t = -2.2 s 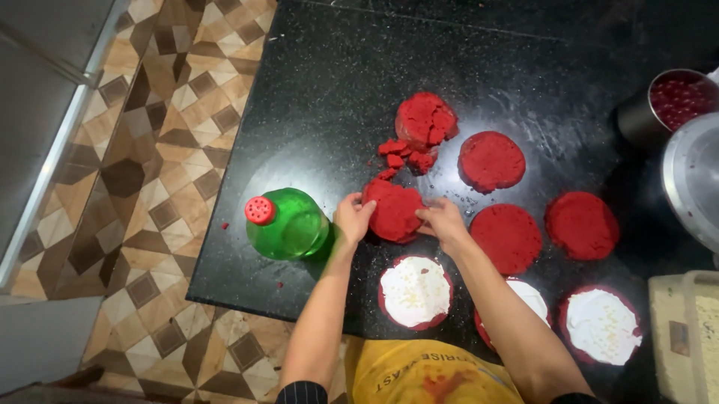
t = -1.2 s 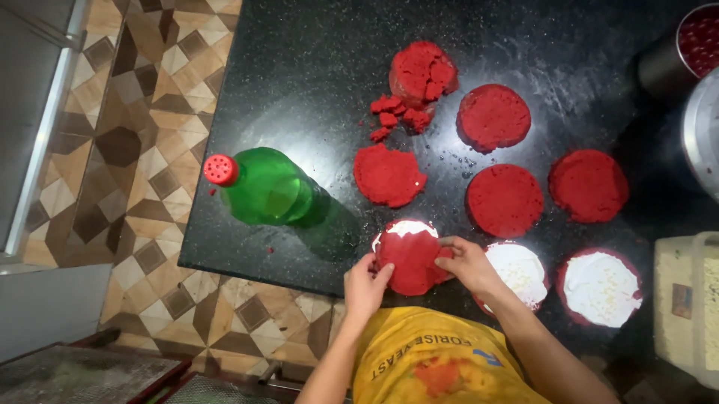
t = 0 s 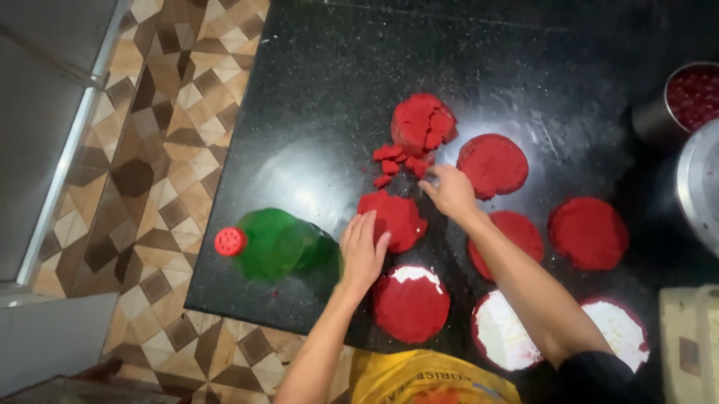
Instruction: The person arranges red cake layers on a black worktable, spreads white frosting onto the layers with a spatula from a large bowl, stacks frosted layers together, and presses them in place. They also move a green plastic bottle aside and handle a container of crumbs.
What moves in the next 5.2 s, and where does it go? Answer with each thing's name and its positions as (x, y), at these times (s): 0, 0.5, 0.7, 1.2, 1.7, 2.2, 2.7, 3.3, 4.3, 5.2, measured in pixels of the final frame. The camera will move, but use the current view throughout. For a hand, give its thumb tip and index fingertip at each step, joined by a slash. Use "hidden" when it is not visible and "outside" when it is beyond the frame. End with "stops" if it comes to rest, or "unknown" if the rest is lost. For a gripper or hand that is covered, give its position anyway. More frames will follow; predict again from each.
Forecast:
small red cake piece: (382, 181) (382, 181) (386, 177) (396, 257) (402, 271) (401, 271) hidden hidden hidden hidden
small red cake piece: (417, 166) (416, 158) (413, 158) (428, 224) (417, 268) (417, 268) hidden hidden hidden hidden
rounded red cake piece: hidden hidden hidden (423, 168) (423, 168) (423, 168) (423, 168) (432, 169) (433, 190) (433, 190)
flat red cake piece: (390, 167) (390, 167) (390, 167) (390, 167) (390, 167) (390, 167) (390, 167) (390, 167) (444, 242) (430, 266)
left hand: (387, 235)/(371, 211) (382, 179)/(373, 162) (390, 182)/(382, 170) (398, 259)/(397, 250) (405, 279)/(403, 264) (401, 275)/(398, 268) (427, 301)/(418, 262) (427, 311)/(413, 264) (425, 298)/(409, 258) (433, 311)/(423, 263)
right hand: (421, 185)/(430, 173) (422, 156)/(426, 145) (408, 168)/(413, 153) (435, 228)/(426, 214) (421, 269)/(422, 263) (423, 268)/(421, 262) (424, 261)/(428, 256) (429, 179)/(434, 168) (455, 238)/(446, 229) (435, 272)/(431, 262)

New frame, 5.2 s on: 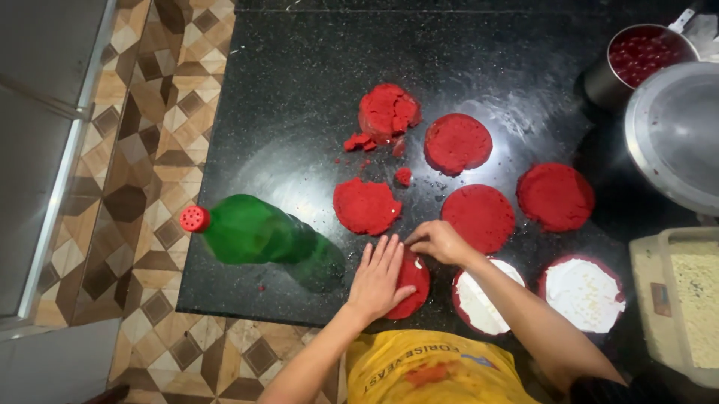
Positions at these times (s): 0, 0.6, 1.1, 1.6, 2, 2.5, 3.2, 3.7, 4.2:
left hand: (413, 288)/(398, 243) (415, 293)/(404, 247) (417, 297)/(402, 249) (418, 296)/(408, 249) (420, 297)/(411, 249) (419, 298)/(415, 253) (432, 287)/(420, 239) (404, 196)/(390, 181) (371, 114)/(350, 111)
right hand: (413, 252)/(409, 243) (410, 200)/(410, 193) (402, 152)/(389, 143) (433, 257)/(425, 250) (422, 265)/(426, 265) (420, 262)/(423, 255) (546, 241)/(544, 233) (504, 220)/(502, 212) (470, 212)/(467, 203)

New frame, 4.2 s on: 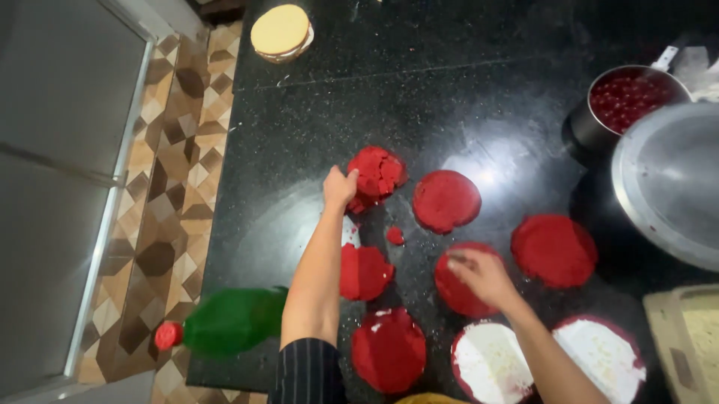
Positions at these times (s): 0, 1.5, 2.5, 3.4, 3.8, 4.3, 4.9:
cracked red cake layer: (374, 173) (377, 173) (495, 356) (479, 372) (484, 375) stops
left hand: (356, 169)/(337, 167) (379, 170)/(369, 151) (459, 347)/(460, 337) (460, 367)/(441, 333) (468, 373)/(442, 332) (404, 255)/(388, 234) (388, 192)/(381, 165)
right hand: (453, 266)/(451, 254) (417, 251)/(409, 237) (541, 352)/(512, 329) (520, 382)/(524, 376) (530, 375)/(539, 369) (423, 200)/(427, 188) (394, 173)/(393, 158)

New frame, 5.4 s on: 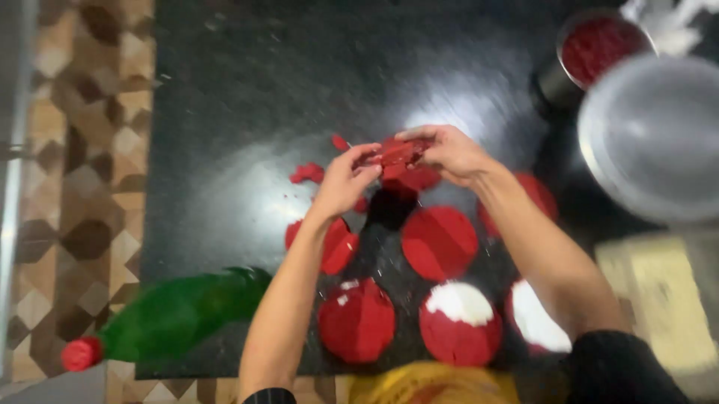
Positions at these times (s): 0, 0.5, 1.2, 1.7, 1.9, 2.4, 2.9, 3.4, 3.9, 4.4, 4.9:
large red cake chunk: (397, 153) (474, 301) (475, 311) (467, 311) stops
rounded red cake piece: (361, 205) (361, 205) (361, 205) (361, 205) (361, 205) (357, 205) (442, 286) (436, 301) hidden hidden hidden
left hand: (376, 170)/(376, 146) (460, 303)/(459, 281) (460, 318)/(461, 300) (489, 370)/(484, 311) (485, 372)/(481, 312) (427, 331)/(405, 299) (423, 307)/(421, 286) (437, 322)/(423, 293) (451, 323)/(434, 291) (456, 326)/(438, 291) (455, 330)/(435, 295)
right hand: (421, 161)/(399, 141) (491, 303)/(489, 290) (492, 307)/(495, 297) (491, 309)/(494, 304) (486, 290)/(489, 284) (364, 210)/(351, 204) (444, 299)/(433, 282) (441, 305)/(436, 296) (473, 311)/(469, 283) (465, 327)/(462, 296) (427, 246)/(423, 226)

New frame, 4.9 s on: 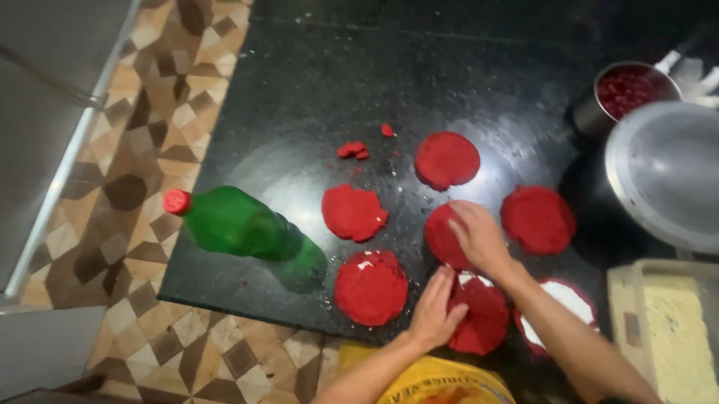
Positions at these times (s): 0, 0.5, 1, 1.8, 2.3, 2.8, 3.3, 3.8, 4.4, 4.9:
tiny red cake piece: (388, 130) (379, 137) (489, 245) (464, 273) (464, 276) (474, 272) hidden hidden hidden hidden
left hand: (464, 306)/(450, 272) (459, 286)/(461, 270) (471, 306)/(457, 272) (458, 291)/(454, 268) (465, 299)/(461, 269) (471, 308)/(464, 270) (468, 300)/(464, 270) (467, 301)/(469, 265) (441, 209)/(424, 193) (422, 156)/(401, 161)
right hand: (453, 223)/(453, 204) (380, 145)/(376, 134) (490, 253)/(489, 240) (476, 283)/(468, 271) (467, 287)/(465, 276) (483, 282)/(476, 269) (479, 302)/(492, 275) (519, 333)/(548, 316) (597, 309)/(611, 288) (606, 273)/(610, 258)

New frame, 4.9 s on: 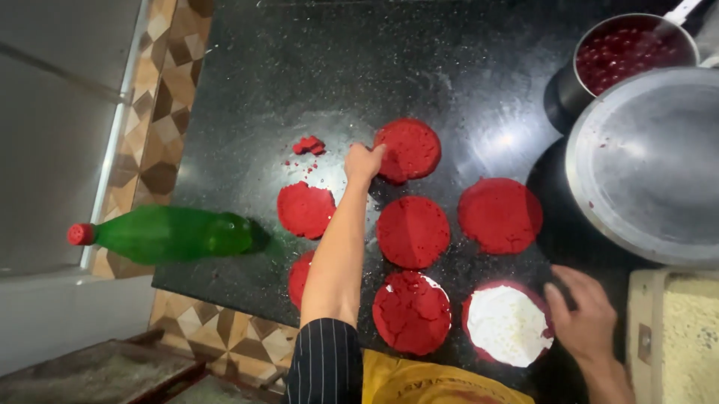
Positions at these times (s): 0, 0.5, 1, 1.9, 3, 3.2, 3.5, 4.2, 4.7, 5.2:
ragged red cake layer: (306, 210) (307, 210) (347, 219) (505, 328) (502, 323) stops
clump of red cake scraps: (309, 146) (309, 146) (309, 146) (309, 146) (311, 147) (313, 149) (338, 149) (311, 151) stops
left hand: (384, 147)/(367, 152) (293, 206)/(273, 211) (345, 216)/(332, 198) (477, 310)/(474, 284) (316, 157)/(312, 134) (313, 157)/(314, 139) (350, 159)/(349, 142) (511, 369)/(538, 324) stops
right hand: (551, 286)/(557, 269) (527, 300)/(530, 284) (460, 310)/(465, 281) (528, 350)/(547, 340) (561, 379)/(568, 376) (552, 371)/(561, 366) (556, 371)/(566, 359) (558, 341)/(563, 323) (541, 331)/(539, 328) (543, 338)/(544, 334)

